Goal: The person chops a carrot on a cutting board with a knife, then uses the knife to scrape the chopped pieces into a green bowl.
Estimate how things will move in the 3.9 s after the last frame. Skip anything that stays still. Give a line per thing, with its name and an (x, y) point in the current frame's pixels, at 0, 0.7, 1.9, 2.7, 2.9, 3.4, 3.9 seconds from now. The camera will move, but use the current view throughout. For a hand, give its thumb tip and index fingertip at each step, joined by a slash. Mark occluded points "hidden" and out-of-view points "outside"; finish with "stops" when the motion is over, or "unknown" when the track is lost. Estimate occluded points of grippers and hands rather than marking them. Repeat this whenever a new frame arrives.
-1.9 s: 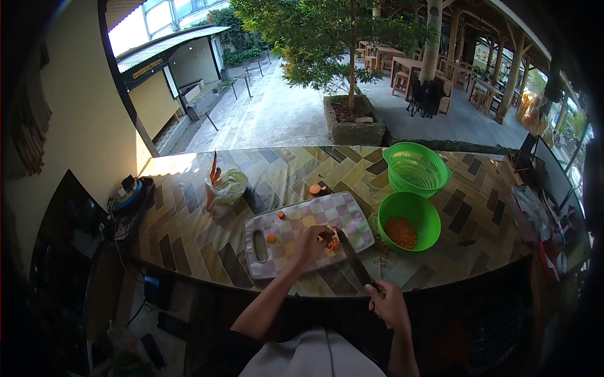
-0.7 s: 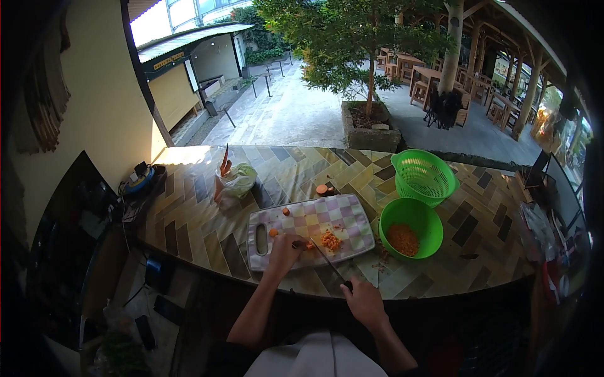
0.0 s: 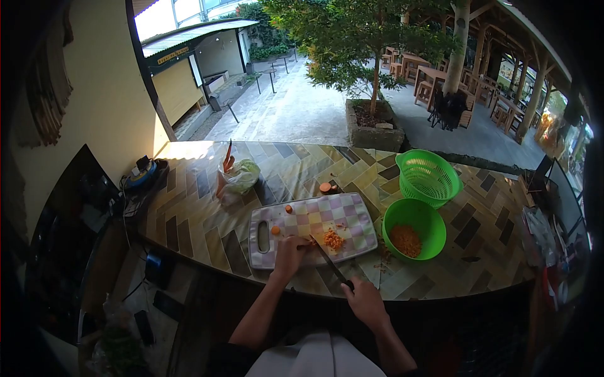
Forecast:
kitchen knife: (336, 270) (327, 269) (323, 264) (320, 262) (325, 259) (319, 262) (333, 257)
right hand: (344, 285)/(351, 286) (332, 290)/(342, 292) (325, 279)/(335, 281) (323, 279)/(334, 281) (330, 277)/(339, 280) (324, 281)/(335, 282) (337, 275)/(346, 280)

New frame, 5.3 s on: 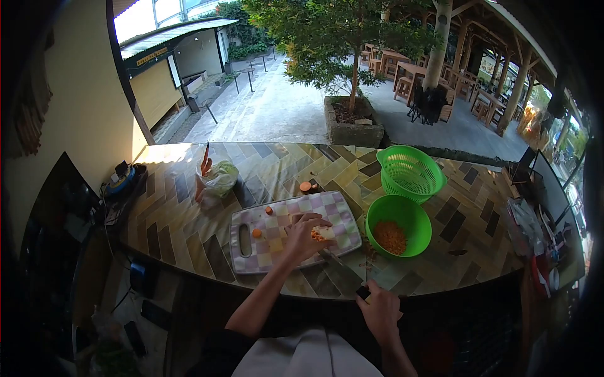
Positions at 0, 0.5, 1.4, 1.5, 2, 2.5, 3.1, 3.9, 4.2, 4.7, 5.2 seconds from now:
kitchen knife: (349, 278) (348, 274) (319, 259) (313, 261) (311, 253) (306, 260) (337, 260) (313, 262) (304, 260) (300, 259) (298, 258)
carrot chunk: (257, 233) (257, 233) (257, 235) (257, 235) (257, 237) (266, 243) (276, 246) (290, 249) stops
left hand: (333, 244)/(328, 225) (319, 237)/(314, 221) (260, 230)/(262, 221) (256, 234)/(256, 225) (261, 240)/(259, 230) (270, 245)/(269, 237) (318, 245)/(318, 235) (289, 250)/(289, 247) stops
right hand: (357, 297)/(367, 288) (359, 295)/(370, 288) (332, 281)/(337, 285) (325, 281)/(331, 285) (320, 272)/(328, 278) (315, 276)/(324, 279) (343, 275)/(343, 287) (321, 282)/(330, 281) (313, 281)/(322, 280) (309, 281)/(319, 280) (305, 280)/(315, 278)

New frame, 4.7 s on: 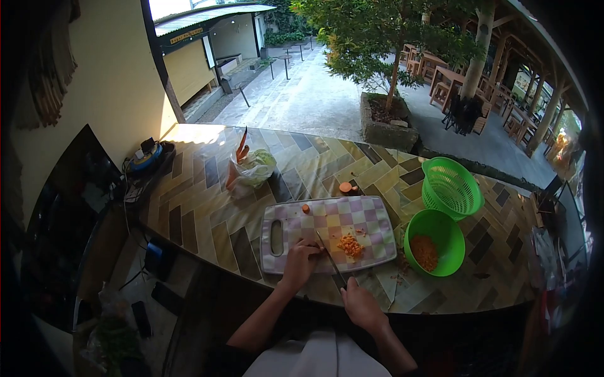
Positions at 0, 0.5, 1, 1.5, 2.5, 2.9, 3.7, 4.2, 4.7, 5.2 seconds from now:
kitchen knife: (334, 266) (332, 264) (331, 264) (329, 260) (323, 250) (321, 253) (322, 251) (321, 252) (316, 253) (346, 268)
left hand: (321, 253)/(323, 250) (321, 253)/(322, 250) (319, 256)/(321, 250) (319, 255)/(320, 251) (317, 256)/(318, 250) (314, 258)/(316, 250) (315, 257)/(315, 251) (314, 258)/(313, 249) (312, 259)/(309, 252) (330, 258)/(330, 247)
right hand: (341, 289)/(350, 289) (337, 288)/(347, 287) (336, 287)/(344, 285) (334, 283)/(342, 281) (328, 273)/(337, 272) (326, 276)/(335, 274) (328, 272)/(336, 270) (326, 273)/(334, 271) (322, 277)/(331, 273) (353, 288)/(361, 277)

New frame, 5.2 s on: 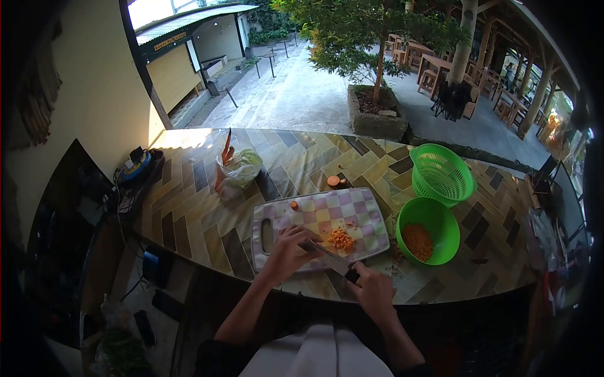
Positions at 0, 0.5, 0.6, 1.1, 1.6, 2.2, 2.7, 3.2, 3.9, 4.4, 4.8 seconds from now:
kitchen knife: (338, 263) (351, 266) (355, 262) (347, 262) (346, 272) (352, 260) (350, 258) (347, 264) (347, 277) (343, 276) (350, 271)
left hand: (320, 253)/(319, 243) (315, 238)/(318, 233) (307, 246)/(312, 240) (306, 236)/(307, 230) (325, 249)/(324, 244) (307, 246)/(313, 239) (331, 256)/(330, 254) (311, 243)/(317, 243) (313, 254)/(314, 248) (308, 254)/(313, 245) (314, 240)/(314, 236)
right hand: (347, 282)/(354, 271) (357, 290)/(368, 283) (361, 288)/(372, 282) (357, 288)/(367, 280) (360, 293)/(367, 283) (362, 284)/(365, 285) (362, 284)/(366, 285) (358, 288)/(364, 287) (358, 297)/(363, 296) (355, 298)/(363, 295) (362, 294)/(368, 294)

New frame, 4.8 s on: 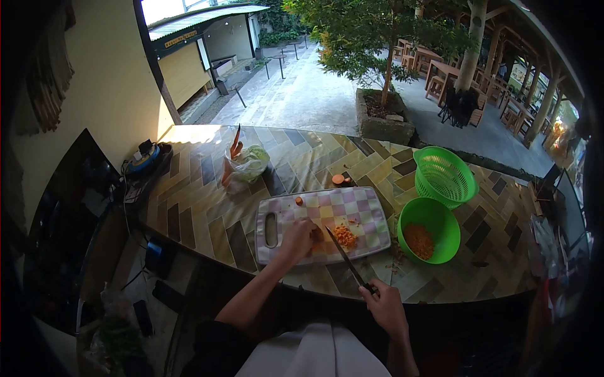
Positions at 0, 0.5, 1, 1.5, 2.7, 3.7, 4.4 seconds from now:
kitchen knife: (351, 266) (353, 265) (355, 269) (356, 276) (342, 273) (336, 272) (330, 268)
carrot chunk: (316, 237) (316, 242) (319, 245) (317, 249) (313, 246) (309, 248) (308, 249)
left hand: (317, 235)/(317, 231) (312, 239)/(312, 238) (322, 250)/(317, 248) (316, 257)/(313, 255) (311, 248)/(315, 241) (311, 248)/(311, 244) (311, 248)/(309, 245)
right hand: (362, 289)/(367, 290) (366, 289)/(371, 290) (366, 293)/(372, 293) (366, 299)/(372, 297) (352, 294)/(359, 294) (344, 292)/(355, 294) (340, 289)/(350, 291)

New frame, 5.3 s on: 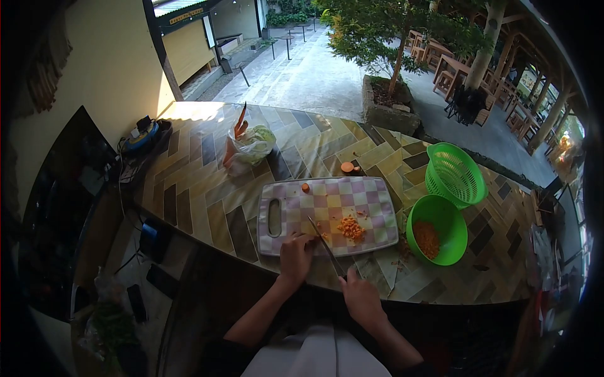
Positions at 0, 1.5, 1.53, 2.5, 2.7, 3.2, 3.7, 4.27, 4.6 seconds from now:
kitchen knife: (331, 256) (327, 255) (327, 254) (350, 249) (355, 249) (365, 266) (387, 274) (379, 265) (375, 251)
carrot chunk: (315, 240) (311, 239) (311, 239) (331, 229) hidden hidden hidden hidden hidden
left hand: (312, 243)/(314, 238) (309, 243)/(311, 239) (308, 243)/(311, 238) (335, 232)/(331, 229) (327, 225)/(319, 224) (358, 247)/(330, 200) (355, 223)/(347, 209) (359, 247)/(361, 235) (331, 223)/(331, 216)
right hand: (339, 280)/(350, 281) (336, 279)/(346, 280) (336, 279)/(346, 280) (355, 271)/(363, 276) (359, 270)/(369, 273) (373, 290)/(383, 281) (394, 299)/(405, 293) (386, 285)/(378, 293) (381, 272)/(372, 280)

